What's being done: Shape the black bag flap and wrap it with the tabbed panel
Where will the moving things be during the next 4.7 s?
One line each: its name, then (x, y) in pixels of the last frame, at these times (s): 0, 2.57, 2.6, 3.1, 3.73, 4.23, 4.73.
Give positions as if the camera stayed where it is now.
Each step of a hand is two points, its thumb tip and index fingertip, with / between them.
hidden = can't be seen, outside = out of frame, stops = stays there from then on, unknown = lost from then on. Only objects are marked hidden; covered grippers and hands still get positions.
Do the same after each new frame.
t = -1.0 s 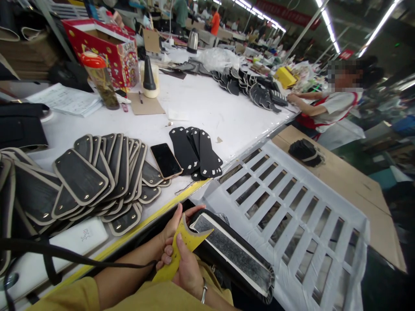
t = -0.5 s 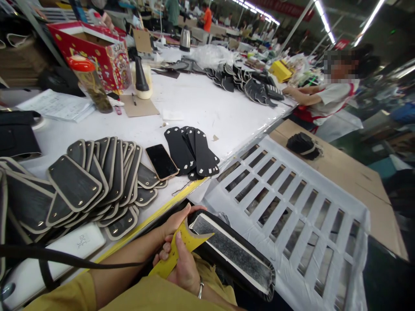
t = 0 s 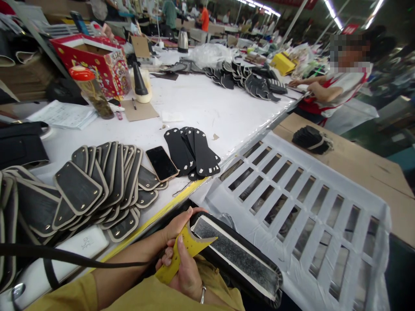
yellow plastic scraper: (184, 247) (195, 211) (191, 215) (204, 195) (220, 193) (208, 199) (194, 206)
black bag with white-edged gray strip: (236, 255) (231, 255) (231, 255) (223, 248) (220, 252) (218, 253) (229, 254)
left hand: (192, 207)/(204, 209) (188, 226)/(194, 211) (187, 225)/(194, 212) (190, 224)/(195, 212) (190, 230)/(195, 213) (183, 235)/(192, 214) (183, 236)/(191, 214)
right hand: (183, 237)/(171, 244) (183, 205)/(181, 206) (179, 208)/(177, 208) (196, 186)/(193, 192) (208, 187)/(203, 191) (191, 195)/(186, 200) (182, 203)/(181, 207)

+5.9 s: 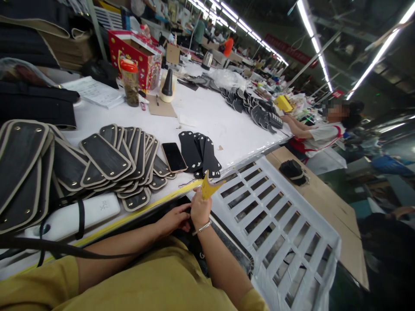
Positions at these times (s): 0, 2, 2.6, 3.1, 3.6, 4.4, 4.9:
yellow plastic scraper: hidden (184, 196) (207, 199) (237, 210) (269, 251) (264, 253) (264, 253)
black bag with white-edged gray strip: (220, 242) (218, 239) (219, 244) (216, 238) (227, 252) stops
left hand: (193, 217)/(196, 206) (192, 216)/(196, 211) (191, 221)/(195, 205) (199, 218)/(199, 202) (211, 255)/(227, 228) (220, 265)/(229, 236) (214, 257)/(227, 233)

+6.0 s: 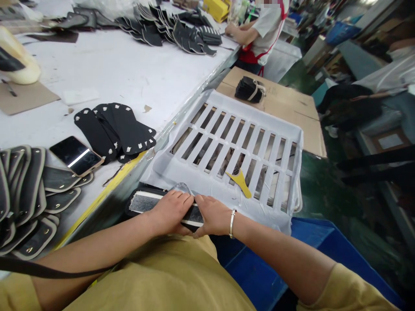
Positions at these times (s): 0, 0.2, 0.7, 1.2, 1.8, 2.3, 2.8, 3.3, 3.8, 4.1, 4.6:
black bag with white-edged gray strip: (174, 210) (176, 210) (174, 215) (174, 212) (173, 217) (169, 212) (167, 221) (162, 215) (164, 217) (170, 220) (174, 215)
left hand: (191, 231)/(192, 204) (190, 232)/(191, 204) (182, 239)/(194, 201) (165, 232)/(177, 194) (171, 236)/(180, 196) (189, 234)/(195, 201) (161, 212)/(170, 196) (140, 224)/(151, 191) (142, 226)/(151, 195) (145, 228)/(153, 197) (146, 221)/(153, 193)
right hand: (194, 238)/(194, 206) (194, 237)/(193, 206) (200, 229)/(201, 201) (199, 232)/(207, 201) (198, 232)/(213, 202) (194, 231)/(212, 204) (196, 234)/(206, 203) (180, 234)/(184, 200) (146, 226)/(154, 197) (190, 239)/(191, 205) (198, 239)/(202, 204)

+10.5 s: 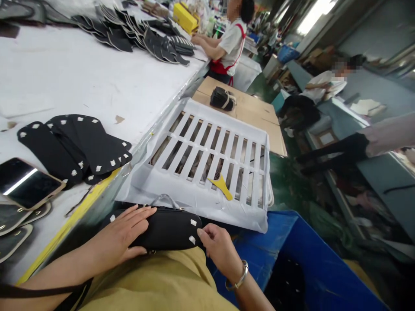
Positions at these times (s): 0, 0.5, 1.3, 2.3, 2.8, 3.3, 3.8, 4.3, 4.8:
black bag with white-edged gray strip: (156, 239) (154, 238) (154, 243) (138, 245) (140, 238) (142, 235) (143, 244) (148, 244) (165, 241)
studded dark panel with white tabs on its back: (158, 228) (154, 229) (154, 233) (144, 232) (145, 228) (145, 226) (145, 231) (151, 229) (166, 230)
left hand: (143, 245)/(146, 233) (181, 246)/(183, 235) (184, 248)/(194, 236) (87, 233)/(98, 225) (102, 222)/(109, 213) (103, 219)/(110, 213) (103, 222)/(110, 214) (121, 235)/(111, 210) (149, 248)/(147, 206)
right hand: (199, 230)/(203, 241) (202, 231)/(205, 242) (201, 236)/(205, 243) (132, 248)/(131, 218) (132, 245)/(128, 218) (127, 251)/(123, 220) (165, 256)/(167, 222) (143, 273)/(132, 251) (188, 232)/(195, 203)

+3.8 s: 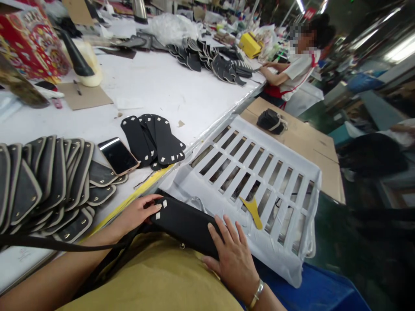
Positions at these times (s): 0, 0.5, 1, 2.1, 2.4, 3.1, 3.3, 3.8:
black bag with white-edged gray strip: (185, 237) (189, 239) (205, 244) (195, 221) (196, 225) (195, 229) (195, 231) (194, 234)
studded dark panel with white tabs on its back: (189, 226) (193, 227) (206, 234) (193, 227) stops
left hand: (162, 205)/(163, 200) (170, 221)/(166, 196) (189, 243)/(198, 205) (195, 247)/(200, 213) (195, 247)/(202, 213) (199, 248)/(201, 211) (194, 256)/(201, 213) (190, 248)/(201, 211)
right hand: (202, 258)/(208, 226) (183, 264)/(178, 239) (225, 245)/(235, 219) (209, 228)/(211, 231) (202, 226)/(208, 224) (204, 222)/(210, 222) (206, 242)/(213, 215) (229, 223)/(229, 221)

